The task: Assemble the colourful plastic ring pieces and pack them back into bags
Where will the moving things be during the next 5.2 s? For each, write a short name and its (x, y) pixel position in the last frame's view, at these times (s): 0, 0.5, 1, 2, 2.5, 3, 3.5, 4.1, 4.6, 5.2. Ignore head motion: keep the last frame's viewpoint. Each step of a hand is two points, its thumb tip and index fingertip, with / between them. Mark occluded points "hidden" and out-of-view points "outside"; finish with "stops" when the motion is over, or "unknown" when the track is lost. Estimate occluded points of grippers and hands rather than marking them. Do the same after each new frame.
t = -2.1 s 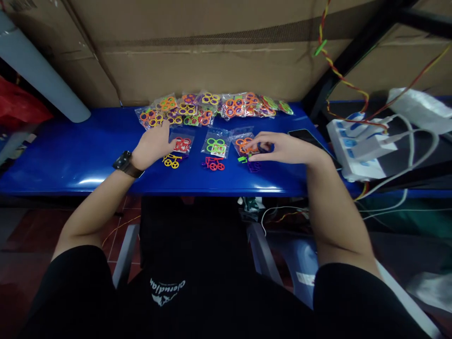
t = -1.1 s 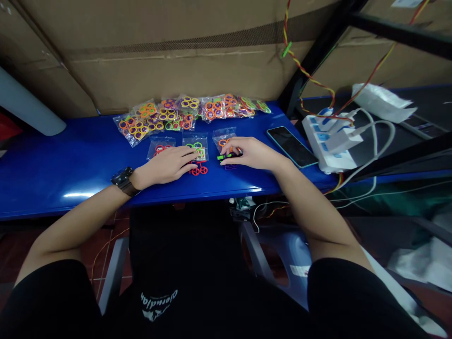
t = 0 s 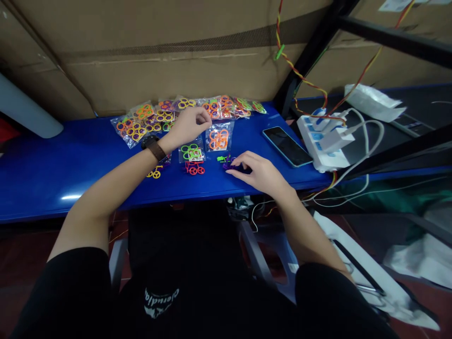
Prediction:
clear bag of orange rings: (219, 137) (189, 118) (175, 134) (175, 141) (173, 145) (173, 147) (171, 147) stops
purple plastic bicycle frame: (231, 166) (233, 163) (236, 159) (221, 153) (185, 119) (184, 126) (184, 126) (182, 130) (181, 129) (180, 136)
left hand: (210, 126)/(210, 126) (178, 113)/(176, 110) (167, 116)/(170, 117) (175, 118)/(177, 121) (173, 119)/(181, 122) (172, 121)/(181, 124) (171, 121)/(176, 126) (174, 120)/(181, 129) unknown
right hand: (228, 171)/(231, 168) (227, 170)/(225, 155) (230, 163)/(231, 153) (224, 149)/(222, 145) (193, 118)/(187, 110) (195, 124)/(186, 122) (198, 123)/(186, 120) (193, 126)/(182, 124) (192, 123)/(185, 122) (186, 131)/(180, 130)

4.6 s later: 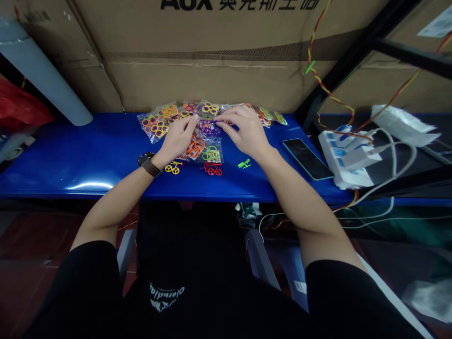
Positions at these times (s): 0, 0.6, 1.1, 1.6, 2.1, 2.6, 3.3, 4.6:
clear bag of orange rings: (197, 145) (198, 144) (199, 144) (207, 128) (206, 125) (205, 127) (206, 126) (209, 134)
purple plastic bicycle frame: (208, 128) (205, 135) (206, 136) (214, 119) (218, 117) (217, 121) (217, 120) (214, 127)
right hand: (217, 124)/(210, 122) (211, 131)/(204, 129) (211, 131)/(203, 129) (225, 119)/(219, 117) (227, 118)/(222, 116) (225, 119)/(219, 116) (223, 121)/(219, 118) (221, 120)/(221, 122)

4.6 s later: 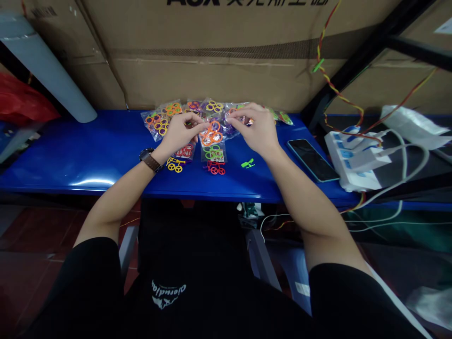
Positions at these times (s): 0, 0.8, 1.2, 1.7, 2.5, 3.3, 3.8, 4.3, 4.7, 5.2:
clear bag of orange rings: (213, 132) (209, 130) (207, 125) (214, 119) (214, 126) (217, 134) (218, 134) (237, 145) (252, 154) (252, 154)
purple plastic bicycle frame: (218, 125) (215, 127) (211, 122) (214, 117) (215, 124) hidden hidden hidden hidden hidden
left hand: (213, 123)/(202, 128) (207, 118)/(199, 125) (206, 111)/(197, 119) (204, 117)/(199, 115) (206, 118)/(199, 122) (212, 138)/(205, 127) (217, 141)/(214, 126) (206, 134)/(206, 129) (204, 137)/(206, 129) (200, 134)/(203, 135)
right hand: (225, 119)/(225, 120) (226, 127)/(222, 126) (222, 127)/(222, 127) (224, 122)/(225, 123) (219, 129)/(221, 127) (223, 123)/(226, 132) (219, 123)/(224, 128) unknown

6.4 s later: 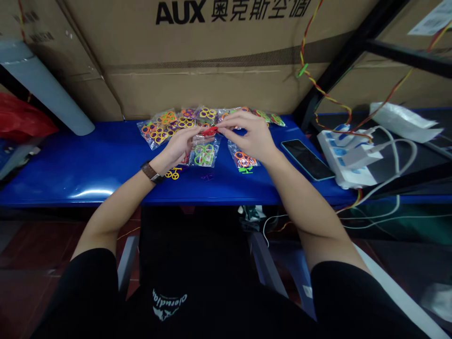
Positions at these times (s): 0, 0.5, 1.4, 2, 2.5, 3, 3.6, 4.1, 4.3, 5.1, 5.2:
clear bag of green rings: (204, 151) (203, 153) (205, 151) (206, 150) (206, 151) (202, 153) (203, 152) (212, 134) (211, 131) (207, 130) (207, 131)
red plastic bicycle frame: (209, 131) (210, 135) (210, 134) (211, 128) (208, 133) (205, 137) (206, 141) (223, 122) stops
left hand: (202, 129)/(212, 131) (204, 127)/(213, 129) (202, 127)/(211, 129) (202, 122)/(208, 131) (203, 124)/(208, 131) (202, 122)/(209, 133) (203, 121)/(205, 136) (207, 134)/(198, 133) (204, 131)/(196, 132) (200, 124)/(188, 129) (199, 124)/(188, 129)
right hand: (219, 130)/(212, 130) (215, 132)/(209, 131) (214, 128)/(211, 125) (218, 123)/(217, 123) (210, 128)/(210, 124) (207, 130)/(204, 127) (207, 136)/(201, 131) (226, 116)/(222, 114) (226, 116)/(222, 115) stops

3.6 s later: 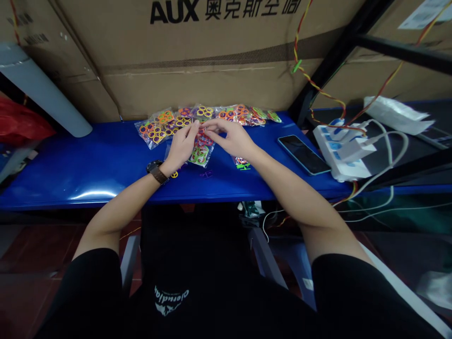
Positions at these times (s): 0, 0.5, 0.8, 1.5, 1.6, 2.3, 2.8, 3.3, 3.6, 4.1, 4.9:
clear bag of green rings: (201, 150) (210, 131) (208, 129) (205, 128) (204, 128) (203, 133) (202, 134) (202, 136) (203, 139) (203, 137) (205, 131)
red plastic bicycle frame: (204, 139) (220, 119) (219, 120) (218, 123) (219, 121) (218, 129) (217, 131) (217, 135) (216, 139) (207, 139) (207, 131)
left hand: (201, 119)/(203, 134) (204, 133)/(196, 131) (202, 129)/(194, 130) (198, 122)/(186, 128) (197, 123)/(186, 128) (197, 125)/(188, 130) (196, 125)/(191, 129) (197, 123)/(189, 130) (197, 127)/(191, 133) (201, 122)/(189, 131) (206, 131)/(193, 128)
right hand: (204, 134)/(199, 129) (223, 114)/(219, 112) (223, 114)/(219, 113) (220, 118)/(219, 115) (221, 117)/(220, 115) (220, 123)/(216, 121) (221, 125)/(218, 125) (219, 128)/(214, 129) (217, 131)/(215, 134) (216, 134)/(214, 133) (218, 126)/(217, 125)

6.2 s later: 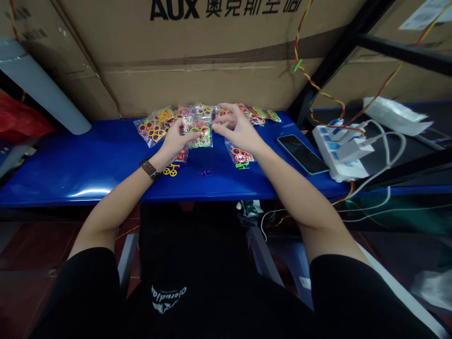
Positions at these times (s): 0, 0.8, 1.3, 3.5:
clear bag of green rings: (199, 130) (208, 152) stops
clear bag of red rings: (181, 155) (181, 155) (181, 155) (184, 138)
red plastic bicycle frame: (201, 132) (216, 155) stops
yellow plastic bicycle frame: (170, 170) (170, 170) (170, 170) (195, 111)
left hand: (204, 133)/(190, 128) (183, 138)/(178, 135) (172, 146)/(175, 146) (189, 121)/(192, 121)
right hand: (208, 125)/(211, 105) (215, 144)/(212, 127) (200, 175)/(203, 174) (195, 111)/(195, 103)

